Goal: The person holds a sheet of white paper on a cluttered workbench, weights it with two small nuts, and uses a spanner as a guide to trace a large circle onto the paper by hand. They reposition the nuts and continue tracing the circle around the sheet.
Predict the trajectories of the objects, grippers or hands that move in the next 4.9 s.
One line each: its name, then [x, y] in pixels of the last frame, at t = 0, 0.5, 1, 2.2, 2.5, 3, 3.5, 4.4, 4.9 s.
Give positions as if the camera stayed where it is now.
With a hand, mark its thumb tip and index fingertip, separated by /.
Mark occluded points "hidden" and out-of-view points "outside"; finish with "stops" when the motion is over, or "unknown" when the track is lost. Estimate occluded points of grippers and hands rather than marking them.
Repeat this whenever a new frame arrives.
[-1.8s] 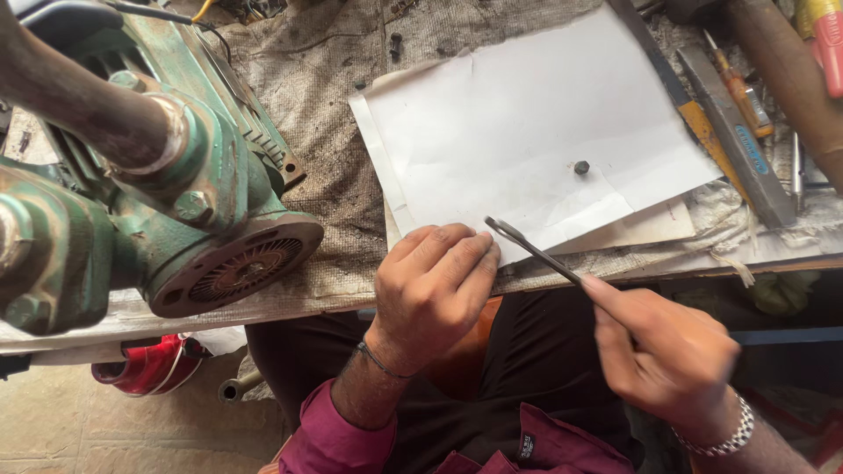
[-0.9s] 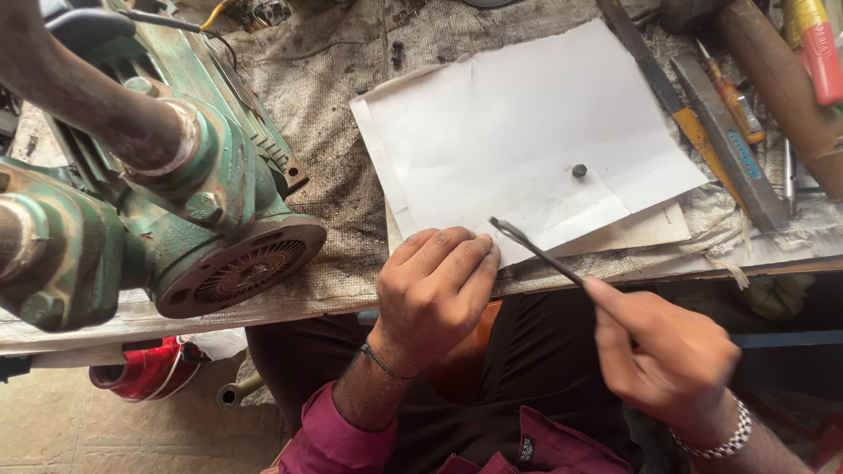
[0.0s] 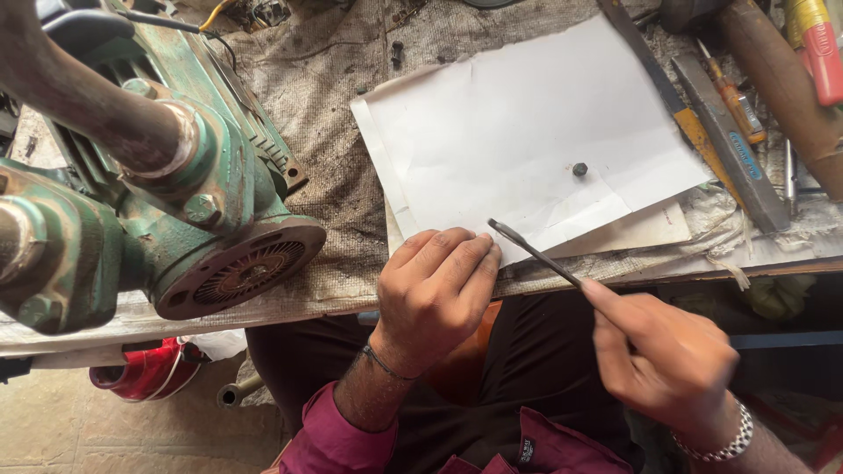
steel open-ended spanner: [569, 276] [582, 283] [586, 283] [562, 271] [566, 273] [573, 280] [576, 284] [572, 274] [564, 272]
right hand: [608, 303]/[596, 282] [612, 301]/[610, 281] [613, 304]/[612, 284] [594, 305]/[586, 277] [603, 302]/[591, 279] [604, 301]/[600, 277] [606, 301]/[604, 282] [603, 295]/[596, 275] [590, 303]/[586, 277]

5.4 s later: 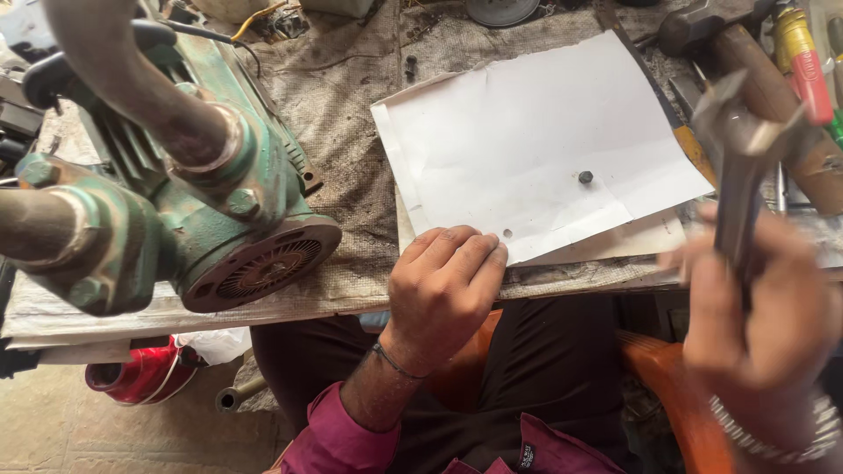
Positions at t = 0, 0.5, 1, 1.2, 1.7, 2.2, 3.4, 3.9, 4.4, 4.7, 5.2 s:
steel open-ended spanner: [738, 211] [405, 23] [399, 39] [415, 14] [515, 236] [532, 248] [713, 132] stops
white paper sheet: [535, 150] [535, 150] [535, 150] [535, 150] [535, 150] [535, 150] [535, 150] [521, 160] [502, 162] [497, 163] [486, 170]
small dark hex bolt: [585, 176] [585, 176] [585, 176] [585, 176] [585, 176] [585, 176] [585, 176] [578, 159] [558, 143] [558, 142] [527, 130]
small dark hex bolt: [410, 67] [410, 67] hidden hidden hidden hidden hidden [519, 230] [530, 225] [527, 224] [539, 210]
left hand: [491, 259]/[496, 244] [497, 267]/[501, 247] [496, 266]/[500, 248] [496, 267]/[500, 249] [489, 265]/[497, 249] [491, 271]/[497, 256] [549, 295]/[502, 233] [517, 180]/[519, 97] [514, 206]/[540, 136] [510, 207]/[543, 133] [515, 205]/[500, 138]
right hand: [708, 254]/[708, 225] [408, 68]/[431, 45] [419, 70]/[417, 52] [438, 57]/[444, 41] [526, 235]/[518, 208] [558, 249]/[521, 233] [583, 262]/[575, 223] [574, 236]/[563, 218] [600, 199]/[623, 155] [579, 194]/[594, 155] [565, 171]/[597, 112]

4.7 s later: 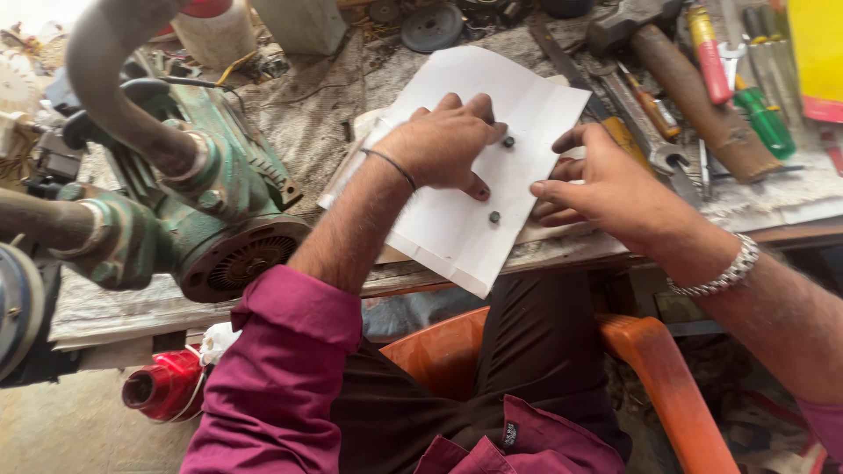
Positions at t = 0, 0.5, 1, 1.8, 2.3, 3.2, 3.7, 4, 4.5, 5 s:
steel open-ended spanner: [641, 122] [641, 122] [641, 122] [641, 122] [641, 122] [641, 122] [708, 117] [715, 132] [727, 161] [632, 198]
white paper sheet: [458, 165] [452, 173] [453, 210] [459, 209] [454, 189] [461, 195] [454, 186] [452, 184] [465, 204] [458, 215]
small dark hex bolt: [508, 141] [485, 134] [452, 145] [442, 152] stops
small dark hex bolt: [494, 217] [507, 205] [530, 174] [527, 156] stops
left hand: [480, 205]/[504, 135] [485, 202]/[468, 144] [511, 193]/[435, 178] [487, 350]/[481, 230] [461, 248]/[460, 243] [448, 265]/[475, 234] [467, 241]/[470, 236] [466, 235]/[471, 233] [454, 281]/[471, 233] [460, 298]/[490, 219]
right hand: [537, 186]/[553, 151] [527, 167]/[553, 112] [542, 260]/[536, 209] [572, 254]/[538, 221] [571, 204]/[568, 188] [665, 167]/[688, 139] [737, 149]/[754, 140] outside [755, 224]/[735, 215] [676, 231]/[684, 208]

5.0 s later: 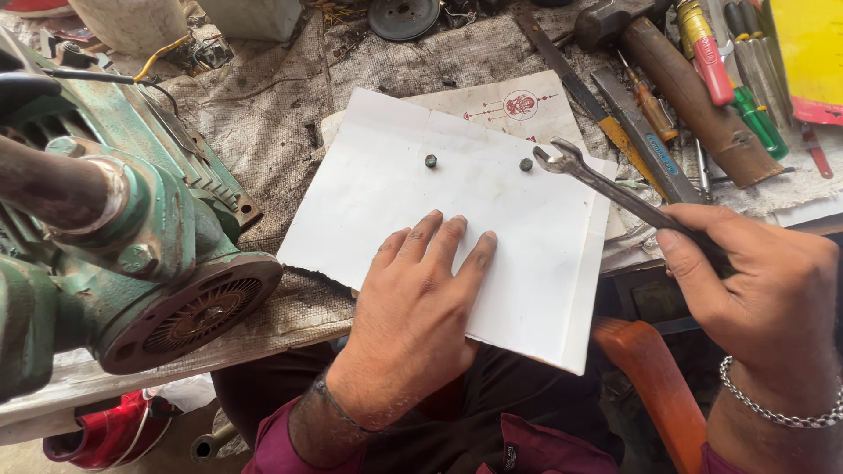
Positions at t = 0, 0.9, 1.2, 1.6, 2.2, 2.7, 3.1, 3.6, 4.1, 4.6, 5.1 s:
steel open-ended spanner: [639, 208] [721, 195] [615, 236] [620, 241] [606, 245] [602, 244] [591, 249] [593, 250] [599, 238] [613, 235] [596, 253]
left hand: [454, 320]/[484, 232] [472, 328]/[492, 229] [532, 377]/[492, 234] [483, 318]/[485, 234] [474, 336]/[496, 232] [511, 352]/[499, 218] [550, 361]/[498, 218] [550, 359]/[501, 222] [553, 349]/[497, 220] [557, 337]/[509, 209] [549, 356]/[495, 230]
right hand: [673, 237]/[680, 213] [727, 237]/[733, 214] [640, 259]/[639, 225] [656, 265]/[661, 233] [634, 267]/[633, 235] [628, 266]/[624, 241] [629, 273]/[621, 242] [618, 279]/[608, 243] [619, 269]/[615, 236] [624, 270]/[618, 236] [621, 284]/[619, 251]

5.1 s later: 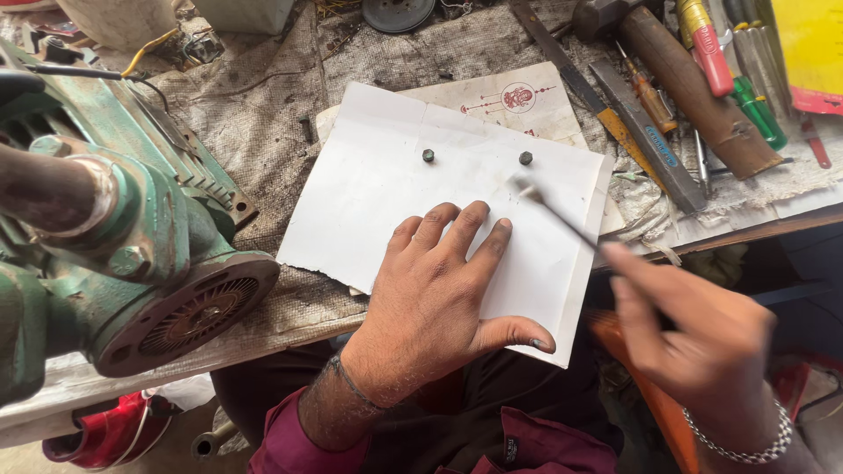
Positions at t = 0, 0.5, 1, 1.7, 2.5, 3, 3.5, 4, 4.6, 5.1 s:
steel open-ended spanner: [595, 248] [579, 256] [579, 254] [591, 247] [630, 252] [628, 230] [626, 250] [633, 255] [586, 237] [576, 238]
left hand: [549, 351]/[494, 225] [549, 342]/[493, 224] [552, 339]/[495, 224] [557, 334]/[495, 223] [560, 326]/[501, 210] [557, 312]/[503, 204] [522, 270]/[507, 207] [521, 269]/[506, 206] [521, 268]/[508, 205] [507, 268]/[507, 203]
right hand: [620, 277]/[618, 245] [620, 274]/[623, 242] [616, 281]/[613, 254] [618, 277]/[615, 248] [621, 270]/[622, 246] [632, 255]/[632, 227] [623, 271]/[623, 244] [623, 278]/[626, 248] [620, 275]/[618, 251] [613, 280]/[613, 250]

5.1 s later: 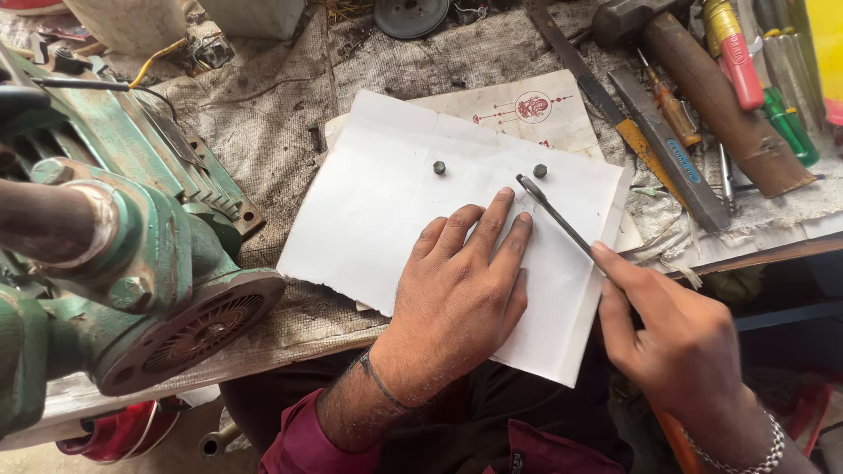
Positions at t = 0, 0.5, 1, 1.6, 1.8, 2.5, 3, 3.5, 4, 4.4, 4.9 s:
steel open-ended spanner: [590, 252] [670, 238] [603, 250] [653, 260] [614, 254] [588, 231] [587, 231] [579, 232] [574, 230] [615, 248] [629, 241]
small dark hex bolt: [439, 167] [439, 167] [431, 177] stops
small dark hex bolt: [540, 171] [540, 171] [531, 164] [526, 156] stops
left hand: [518, 282]/[520, 215] [479, 360]/[497, 246] [512, 292]/[506, 239] [572, 299]/[521, 208] [549, 279]/[515, 207] [543, 278]/[517, 203] [543, 274]/[498, 194] [544, 273]/[499, 194] [543, 272]/[498, 193] [537, 269]/[498, 193] [535, 269]/[497, 192]
right hand: [628, 296]/[630, 265] [686, 284]/[697, 248] [634, 284]/[621, 245] [657, 289]/[657, 240] [633, 289]/[626, 252] [631, 282]/[622, 241] [623, 275]/[611, 230] [623, 277]/[612, 230] [618, 277]/[604, 232] [627, 273]/[613, 235] [624, 268]/[612, 223]

